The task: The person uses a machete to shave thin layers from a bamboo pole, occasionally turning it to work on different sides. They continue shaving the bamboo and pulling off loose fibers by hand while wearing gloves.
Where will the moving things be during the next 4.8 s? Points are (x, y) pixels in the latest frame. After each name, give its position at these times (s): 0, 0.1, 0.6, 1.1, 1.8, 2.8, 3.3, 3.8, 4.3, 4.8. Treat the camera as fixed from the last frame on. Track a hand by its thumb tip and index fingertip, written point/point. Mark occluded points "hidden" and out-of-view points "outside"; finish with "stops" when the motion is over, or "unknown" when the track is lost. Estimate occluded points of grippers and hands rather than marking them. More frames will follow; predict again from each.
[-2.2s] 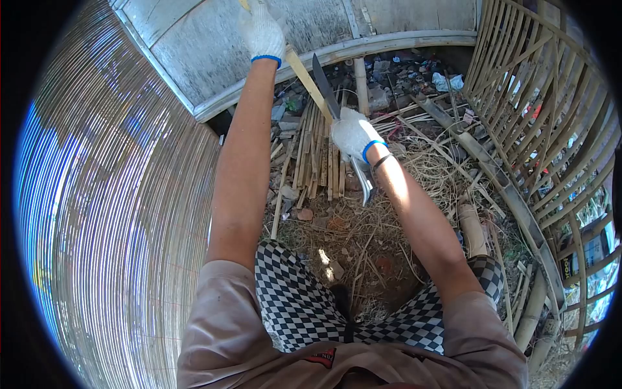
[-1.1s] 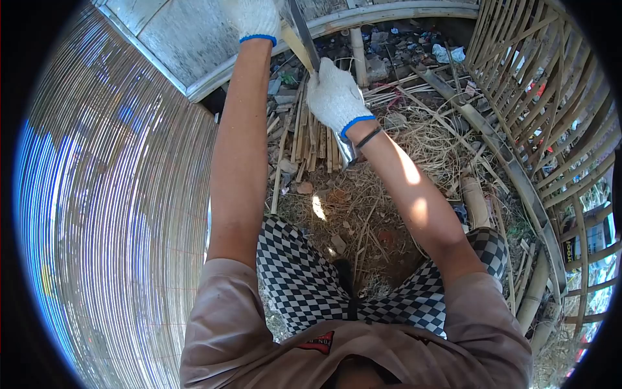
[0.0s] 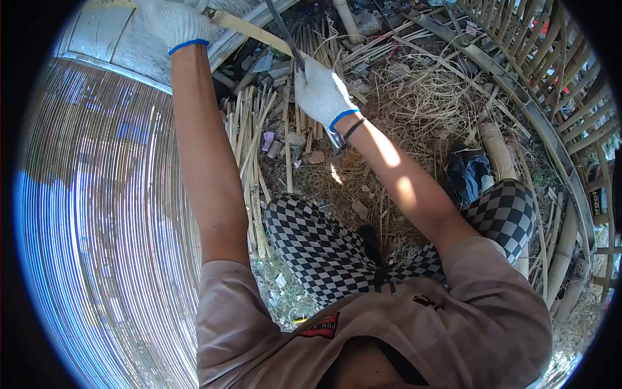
long flat bamboo strip: (243, 27) (245, 30) (249, 31) (237, 30) (236, 40) (161, 135) (282, 150) (310, 142) (321, 147) (304, 129)
dark-bladed machete: (298, 60) (329, 76) (336, 78) (350, 90) (373, 113) (371, 150) stops
left hand: outside outside/(166, 0) outside/(166, 2) (137, 1)/(160, 8) (135, 12)/(154, 21) (80, 184)/(122, 172) (196, 168)/(241, 164) (213, 177)/(257, 167) (217, 175)/(264, 168) (198, 188)/(229, 174)
right hand: (303, 79)/(310, 77) (325, 88)/(331, 88) (329, 90)/(335, 87) (348, 105)/(350, 104) (366, 135)/(367, 130) (283, 99)/(281, 79) (373, 129)/(356, 90) (357, 150)/(344, 130) (361, 149)/(356, 140) (403, 154)/(414, 141)

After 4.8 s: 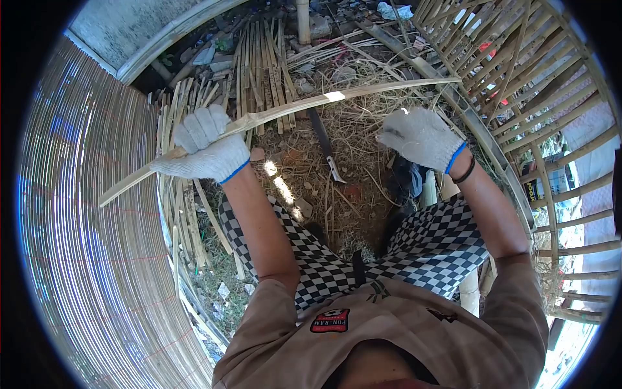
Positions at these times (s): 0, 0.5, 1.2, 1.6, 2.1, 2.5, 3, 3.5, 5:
long flat bamboo strip: (287, 109) (311, 105) (334, 88) (322, 83) (311, 88) (311, 90) (313, 81) (301, 81) (291, 88)
left hand: (150, 174)/(192, 154) (142, 178)/(176, 162) (199, 122)/(232, 113) (166, 161)/(192, 138) (159, 165)/(179, 149) (165, 151)/(184, 145) (178, 121)/(188, 117) (184, 115)/(187, 107) (278, 82)/(279, 71)
right hand: (385, 140)/(392, 130) (416, 87)/(399, 95) (435, 73)/(420, 73) (445, 64)/(439, 72) (485, 59)/(471, 56) (485, 61)/(475, 58) (489, 65)/(476, 58) (479, 66)/(474, 63) (374, 117)/(374, 108)

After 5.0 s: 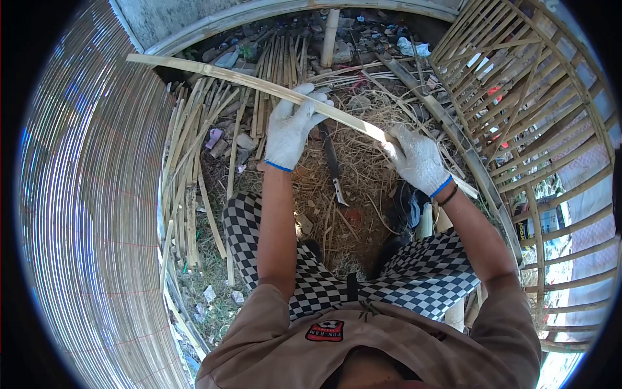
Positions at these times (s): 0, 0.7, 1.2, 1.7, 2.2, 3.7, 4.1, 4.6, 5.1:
long flat bamboo strip: (321, 107) (331, 108) (340, 18) (237, 87) (231, 107) (221, 101) (222, 102) (220, 102) (213, 103)
dark-bladed machete: (332, 165) (332, 165) (332, 165) (332, 165) (326, 154) stops
left hand: (311, 99)/(312, 89) (368, 128)/(369, 106) (354, 26)/(342, 13) (186, 43)/(202, 46) (176, 78)/(188, 77) (179, 75)/(192, 77) (181, 74)/(194, 76) (177, 78)/(191, 79) (169, 83)/(186, 79)
right hand: (390, 146)/(391, 138) (410, 138)/(415, 126) (423, 135)/(427, 112) (375, 194)/(396, 191) (323, 162)/(333, 155) (321, 155)/(322, 159) (325, 153)/(322, 159) (325, 153)/(322, 159) (322, 160)/(333, 158)

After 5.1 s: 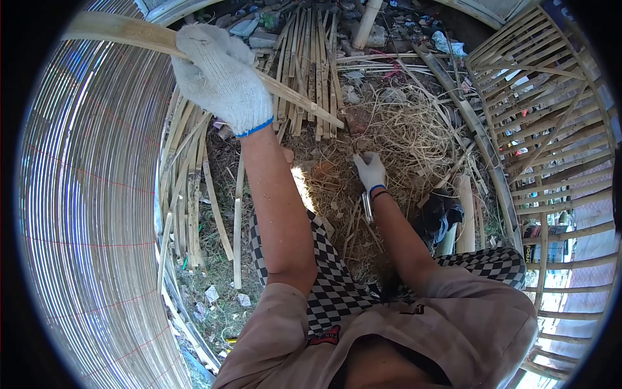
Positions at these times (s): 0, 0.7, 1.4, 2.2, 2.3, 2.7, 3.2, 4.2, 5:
long flat bamboo strip: (262, 80) (196, 123) (288, 59) (324, 83) (323, 82) (314, 86) (327, 98) (347, 90) (339, 88)
dark-bladed machete: (356, 152) (381, 174) (351, 111) (359, 115) (344, 119) (340, 118) (362, 122) (355, 121) (347, 117)
left hand: (187, 37)/(217, 33) (59, 139)/(120, 133) (195, 1)/(260, 29) (183, 29)/(264, 54) (175, 30)/(259, 61) (149, 44)/(242, 73) (156, 49)/(254, 85) (173, 5)/(261, 90) (169, 9)/(247, 89)
right hand: (354, 157)/(364, 155) (373, 187)/(379, 191) (351, 162)/(369, 151) (356, 151)/(364, 140) (354, 159)/(360, 144) (352, 161)/(357, 146) (362, 154)/(367, 146) (360, 150)/(362, 145) (356, 146)/(358, 137)

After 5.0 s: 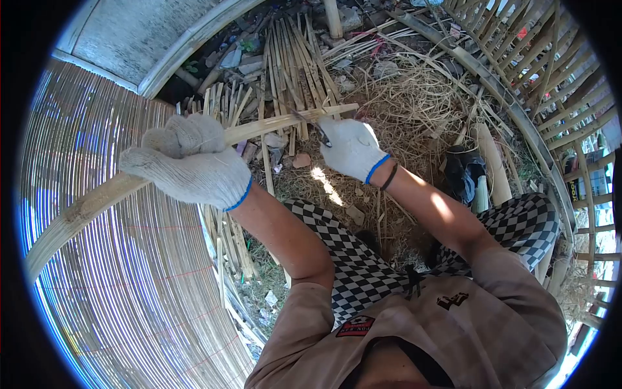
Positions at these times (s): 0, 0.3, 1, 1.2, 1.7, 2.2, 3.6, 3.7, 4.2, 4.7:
long flat bamboo strip: (224, 137) (221, 140) (245, 122) (241, 122) (242, 122) (230, 126) (228, 127) (227, 129) (237, 134) (235, 141)
dark-bladed machete: (307, 121) (346, 117) (336, 108) (317, 111) (328, 111) (342, 112) (292, 128) (301, 126) (306, 119) (333, 118)
left hand: (123, 169)/(177, 168) (128, 172)/(180, 168) (125, 177)/(189, 169) (122, 168)/(181, 162) (121, 166)/(183, 162) (117, 166)/(172, 163) (125, 186)/(180, 156) (124, 188)/(182, 159) (136, 202)/(198, 160) (138, 205)/(194, 171)
right hand: (327, 141)/(327, 133) (353, 135)/(356, 130) (348, 134)/(349, 130) (340, 137)/(341, 130) (342, 130)/(344, 124) (356, 132)/(355, 127) (323, 153)/(325, 148) (327, 149)/(329, 147) (331, 143)/(330, 139) (343, 140)/(342, 138)

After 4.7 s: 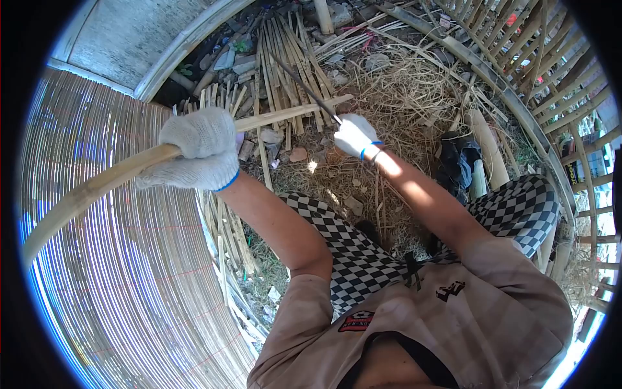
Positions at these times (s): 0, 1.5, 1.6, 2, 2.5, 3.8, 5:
long flat bamboo strip: (228, 128) (227, 118) (228, 118) (225, 119) (215, 102) (234, 101) (213, 115)
dark-bladed machete: (326, 109) (353, 107) (346, 107) (357, 109) (340, 103) (305, 96) (347, 100)
left hand: (137, 193)/(191, 158) (131, 190)/(177, 151) (130, 188)/(174, 155) (131, 191)/(175, 157) (131, 140)/(180, 127) (131, 152)/(183, 132) (124, 160)/(166, 144)
right hand: (336, 130)/(336, 128) (358, 128)/(363, 128) (356, 125)/(358, 122) (366, 127)/(370, 127) (355, 134)/(359, 132) (321, 127)/(326, 125) (350, 124)/(356, 128)

